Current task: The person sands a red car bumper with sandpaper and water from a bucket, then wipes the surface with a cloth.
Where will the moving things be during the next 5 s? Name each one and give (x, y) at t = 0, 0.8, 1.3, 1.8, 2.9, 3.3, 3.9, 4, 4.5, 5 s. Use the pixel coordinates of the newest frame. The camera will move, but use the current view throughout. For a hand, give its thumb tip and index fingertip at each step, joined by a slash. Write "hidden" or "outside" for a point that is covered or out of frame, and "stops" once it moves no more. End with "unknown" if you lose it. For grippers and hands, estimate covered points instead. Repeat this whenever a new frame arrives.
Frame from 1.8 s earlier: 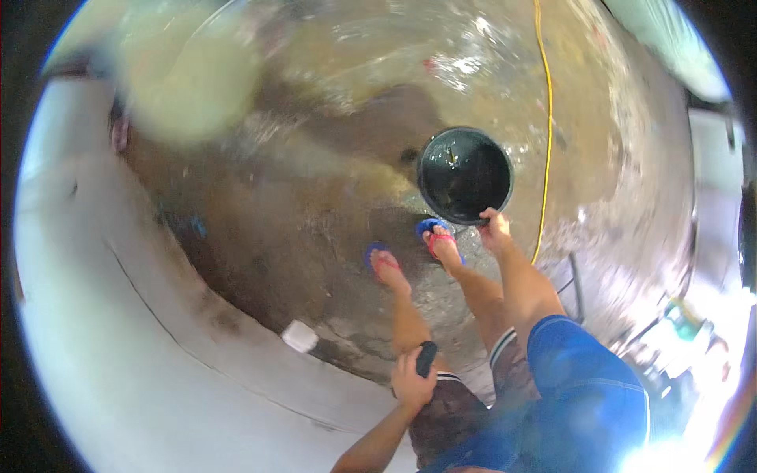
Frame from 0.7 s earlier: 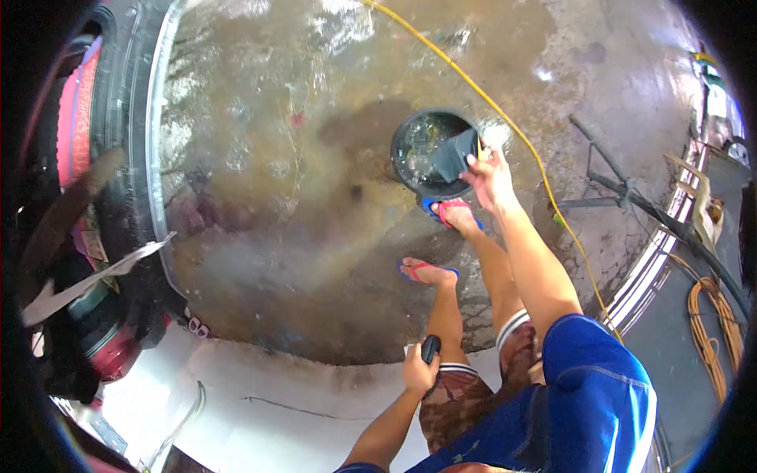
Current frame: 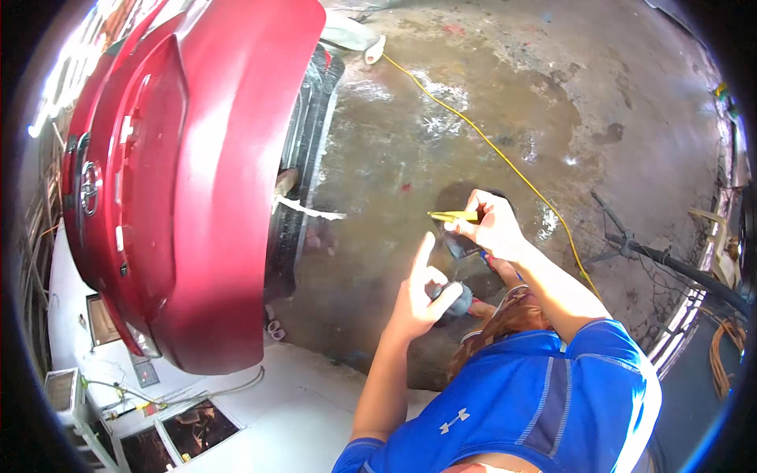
dark cloth: (453, 299) (442, 291) (441, 264) (462, 330) stops
yellow-backed dark sandpaper: (455, 225) (431, 245) (447, 239) (484, 242) hidden hidden hidden hidden hidden hidden
small gray-green sandpaper: hidden hidden hidden hidden (490, 232) (515, 220) stops
creased gray-green sandpaper: hidden hidden hidden hidden hidden (477, 217) (477, 217) (479, 217) (481, 218) (497, 221)
left hand: (456, 286)/(443, 257) (428, 264)/(410, 222) (429, 242)/(422, 215) (464, 339)/(462, 329) stops
right hand: (451, 227)/(470, 222) (474, 230)/(465, 234) (471, 209)/(462, 211) (498, 233)/(505, 223) (493, 234)/(493, 234) (526, 225)/(531, 225) (486, 227)/(484, 220) (485, 226)/(485, 219) (491, 227)/(489, 225) (494, 230)/(497, 231)

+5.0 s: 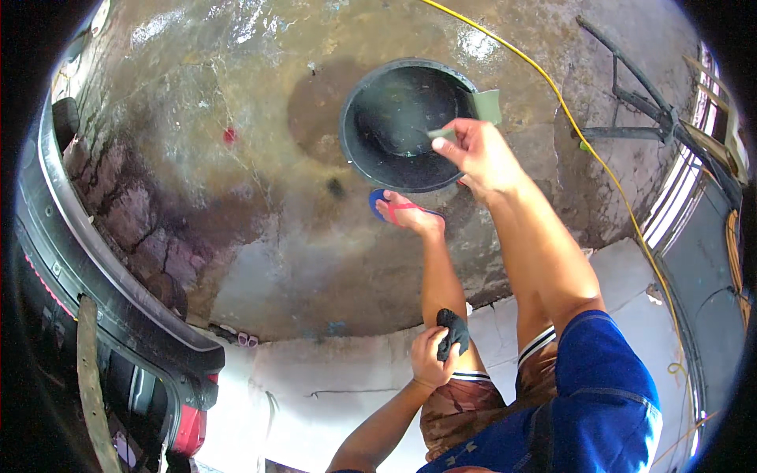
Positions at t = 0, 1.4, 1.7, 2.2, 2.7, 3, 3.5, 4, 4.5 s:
yellow-backed dark sandpaper: hidden (407, 169) (408, 167) (408, 163) (410, 165) (413, 166) (382, 143) stops
creased gray-green sandpaper: (442, 135) (468, 87) stops
gray-green sandpaper scrap: hidden (424, 125) (433, 130) (433, 130) (433, 130) (433, 130) (417, 141) (411, 146) (438, 135)
right hand: (438, 147)/(442, 143) (413, 163)/(408, 135) (428, 165)/(417, 141) (417, 155)/(398, 157) (417, 158)/(397, 165) (414, 161)/(396, 161) (384, 110)/(393, 94) (401, 137)/(399, 135) (372, 122)/(377, 101)

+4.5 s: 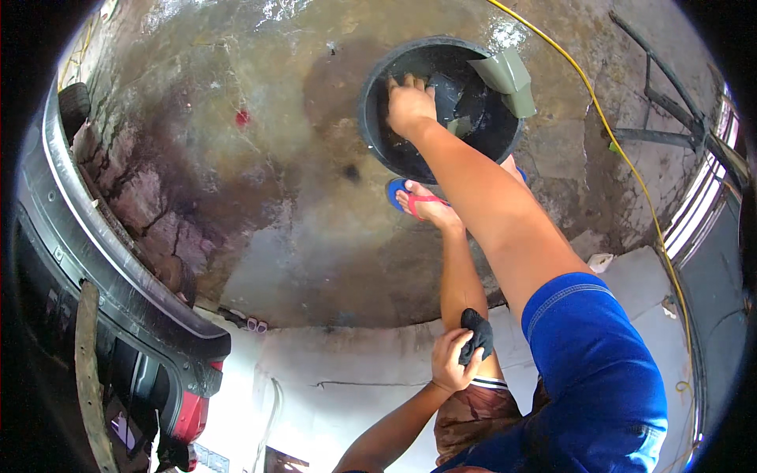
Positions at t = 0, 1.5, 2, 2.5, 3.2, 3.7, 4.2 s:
folded dark sandpaper: hidden hidden (412, 124) (439, 147) (431, 164) (426, 111) hidden
right hand: (389, 109)/(394, 88) (405, 119)/(410, 112) (416, 128)/(415, 120) (447, 130)/(428, 127) (441, 165)/(443, 145) (433, 98)/(438, 81) (439, 147)/(434, 137)

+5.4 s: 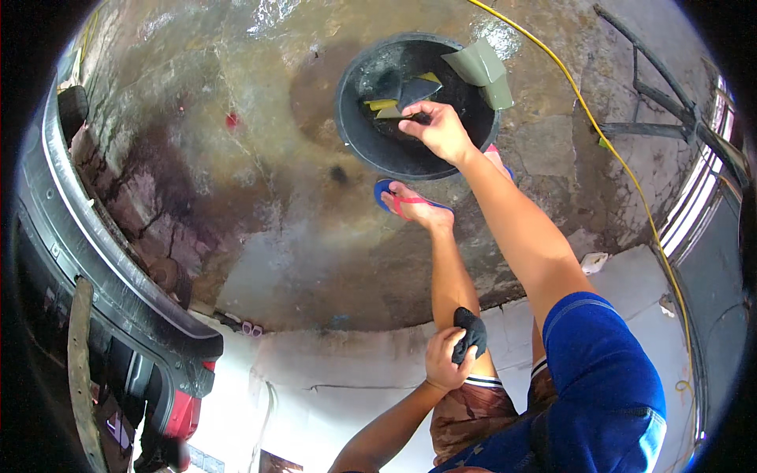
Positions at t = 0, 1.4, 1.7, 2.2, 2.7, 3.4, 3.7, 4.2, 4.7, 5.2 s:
dark cloth: (468, 333) (471, 332) (470, 332) (469, 332) (470, 334) (453, 342) (378, 435) (302, 425) hidden hidden
yellow-backed dark sandpaper sheet: (408, 97) (422, 152) (420, 157) (421, 141) (402, 108) (480, 153) (415, 171) (182, 245) (87, 206) (84, 228)
left hand: (474, 349)/(464, 332) (475, 347)/(466, 331) (475, 348)/(464, 332) (473, 348)/(463, 331) (478, 348)/(467, 330) (465, 352)/(449, 326) (372, 438)/(380, 409) (317, 432)/(304, 404) (300, 440)/(297, 419) (289, 447)/(289, 424)
right hand: (400, 128)/(404, 121) (453, 183)/(456, 179) (442, 199)/(451, 192) (444, 154)/(456, 140) (406, 109)/(418, 98) (505, 187)/(483, 145) (438, 237)/(404, 166) (156, 282)/(147, 206) (70, 235)/(79, 184) (52, 237)/(69, 174)

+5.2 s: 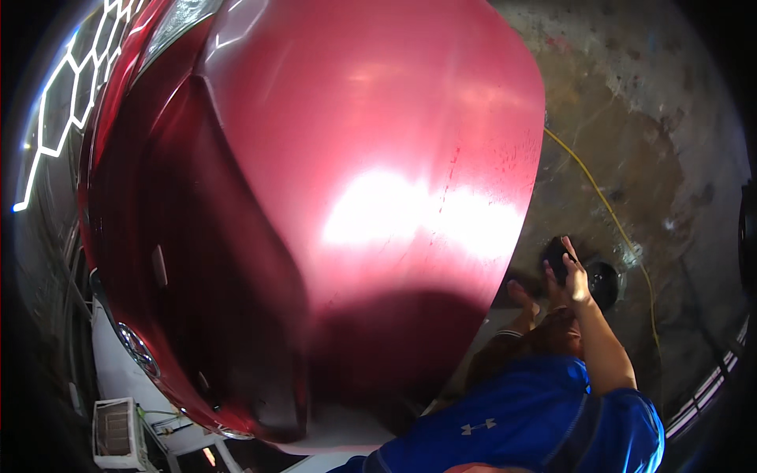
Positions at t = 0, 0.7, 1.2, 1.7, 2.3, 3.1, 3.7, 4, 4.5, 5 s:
dark cloth: hidden hidden hidden hidden hidden (673, 118) (655, 138) (656, 139) (667, 164) (674, 165)
yellow-backed dark sandpaper sheet: (558, 257) hidden hidden (591, 260) (601, 229) (613, 170) (524, 166) (431, 84) (407, 125) (369, 205)
left hand: (466, 394)/(460, 388) (513, 317)/(521, 312) (640, 215)/(637, 209) (665, 159)/(661, 145) (638, 203)/(643, 200) (654, 101)/(662, 97) (642, 140)/(640, 128) (646, 151)/(643, 136) (664, 183)/(660, 176) (671, 182)/(667, 177)
right hand: (567, 255)/(562, 240) (545, 175)/(531, 167) (578, 208)/(568, 211) (601, 252)/(594, 263) (605, 228)/(598, 225) (621, 163)/(611, 170) (543, 120)/(521, 159) (441, 52)/(415, 92) (438, 110)/(387, 152) (414, 158)/(362, 205)

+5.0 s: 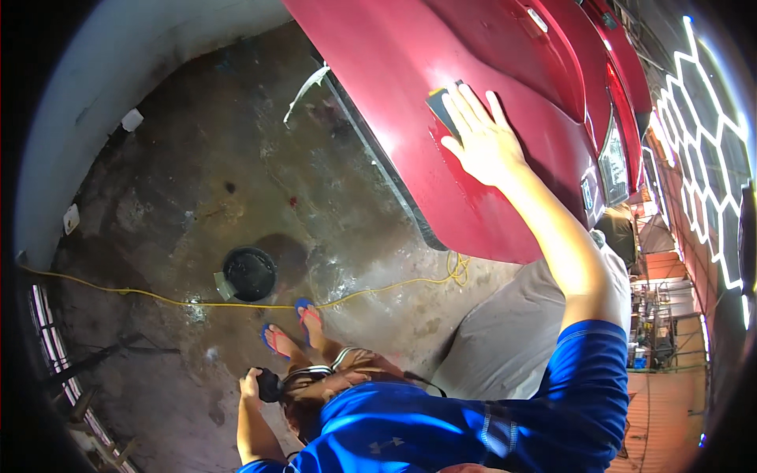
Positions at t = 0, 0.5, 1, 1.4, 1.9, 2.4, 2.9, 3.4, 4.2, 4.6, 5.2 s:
dark cloth: (267, 385) (263, 388) (270, 392) (271, 392) (272, 390) (294, 384) (319, 392) (317, 392) (313, 391) (306, 391) (304, 398)
yellow-backed dark sandpaper sheet: (450, 108) (456, 128) (468, 164) (456, 136) (449, 97) (446, 136) (439, 89) (452, 104) (473, 170) (480, 177) (482, 183)
left hand: (255, 373)/(260, 372) (253, 375)/(254, 373) (260, 378)/(261, 376) (260, 379)/(262, 377) (261, 379)/(262, 379) (296, 365)/(298, 369) (332, 388)/(316, 379) (329, 379)/(313, 364) (333, 384)/(320, 373) (321, 386)/(302, 377) (323, 389)/(303, 380)
right hand: (448, 149)/(452, 105) (456, 169)/(462, 125) (461, 189)/(463, 143) (455, 160)/(456, 116) (448, 142)/(450, 101) (450, 166)/(451, 123) (437, 131)/(441, 90) (452, 138)/(453, 95) (469, 195)/(473, 152) (471, 213)/(479, 169) (475, 208)/(483, 165)

